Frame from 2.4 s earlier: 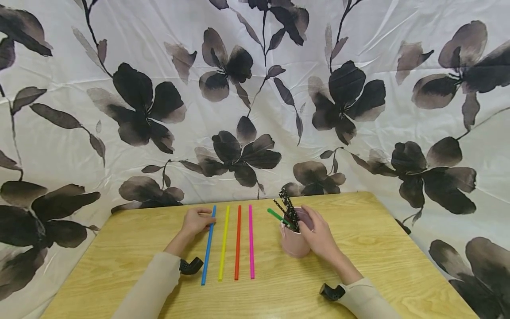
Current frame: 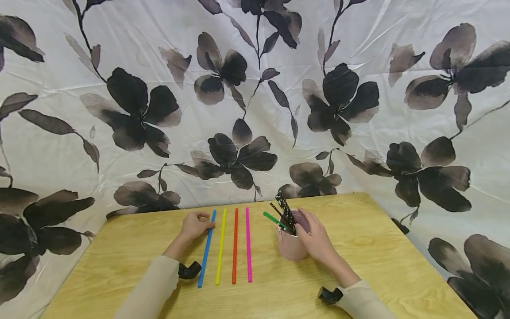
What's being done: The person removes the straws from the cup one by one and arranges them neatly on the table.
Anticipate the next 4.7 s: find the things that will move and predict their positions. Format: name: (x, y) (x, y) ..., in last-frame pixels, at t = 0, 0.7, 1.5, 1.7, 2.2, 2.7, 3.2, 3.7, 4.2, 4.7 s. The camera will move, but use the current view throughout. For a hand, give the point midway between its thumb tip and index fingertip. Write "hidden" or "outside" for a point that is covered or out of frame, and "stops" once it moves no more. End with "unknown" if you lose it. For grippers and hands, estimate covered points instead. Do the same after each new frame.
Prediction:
green straw: (278, 222) (278, 222) (279, 224) (280, 225) (274, 216) (239, 204) (200, 227) (189, 238) (189, 244) (190, 246)
left hand: (206, 219) (226, 210) (267, 219) (269, 221) (255, 208) (221, 180) (196, 188) (189, 201) (192, 212) (193, 219)

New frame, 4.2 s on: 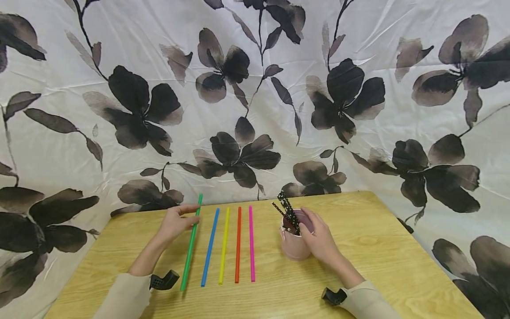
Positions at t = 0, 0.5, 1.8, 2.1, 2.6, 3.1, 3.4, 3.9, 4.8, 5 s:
left hand: (194, 211) (196, 218) (197, 222) (198, 222) (198, 222) (197, 223) (197, 222) (196, 223) (214, 212) (235, 215)

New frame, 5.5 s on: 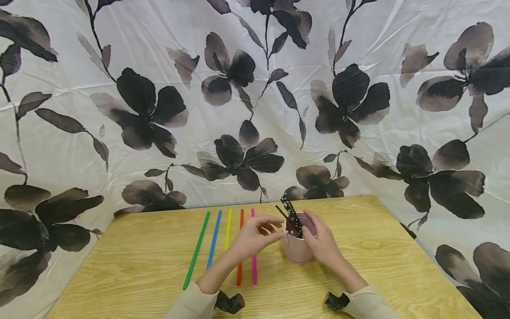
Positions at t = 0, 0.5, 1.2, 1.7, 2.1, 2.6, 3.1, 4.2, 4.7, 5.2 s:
thin plain black straw: hidden (293, 232) (285, 228) (251, 219) (220, 223) (193, 233) (188, 242) (184, 252) (188, 244) (194, 239)
left hand: (275, 227) (282, 230) (270, 217) (240, 200) (223, 192) (201, 195) (190, 211) (187, 225) (190, 221) (193, 218)

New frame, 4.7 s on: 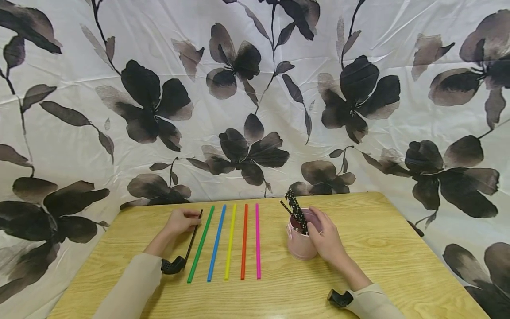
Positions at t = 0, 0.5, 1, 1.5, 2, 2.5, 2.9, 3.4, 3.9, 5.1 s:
black straw with small pale pattern: hidden hidden hidden hidden hidden hidden hidden hidden (297, 230) (289, 217)

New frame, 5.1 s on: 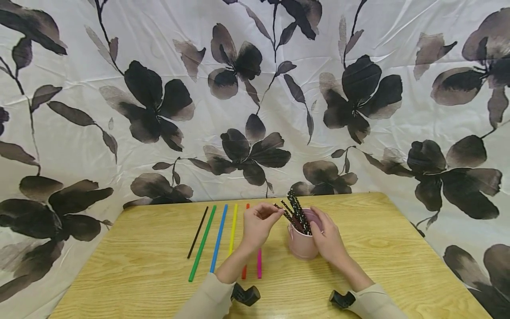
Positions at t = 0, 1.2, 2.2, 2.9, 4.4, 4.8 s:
black straw with small pale pattern: (290, 218) (203, 210) (183, 223) (183, 227) (192, 225) (192, 227)
left hand: (272, 210) (197, 180) (183, 196) (185, 201) (193, 208) (193, 210)

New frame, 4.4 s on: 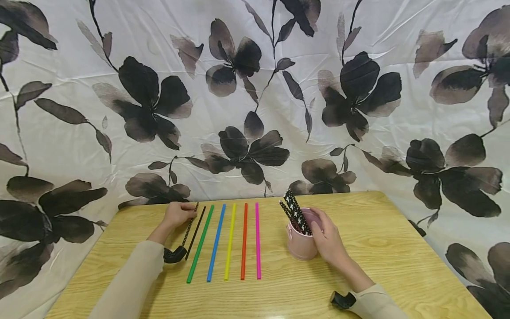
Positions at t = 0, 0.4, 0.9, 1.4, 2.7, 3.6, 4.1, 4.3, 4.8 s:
left hand: (190, 209) (190, 211) (191, 213) (191, 212) (190, 210) (245, 204) (273, 210) (279, 209) (277, 205)

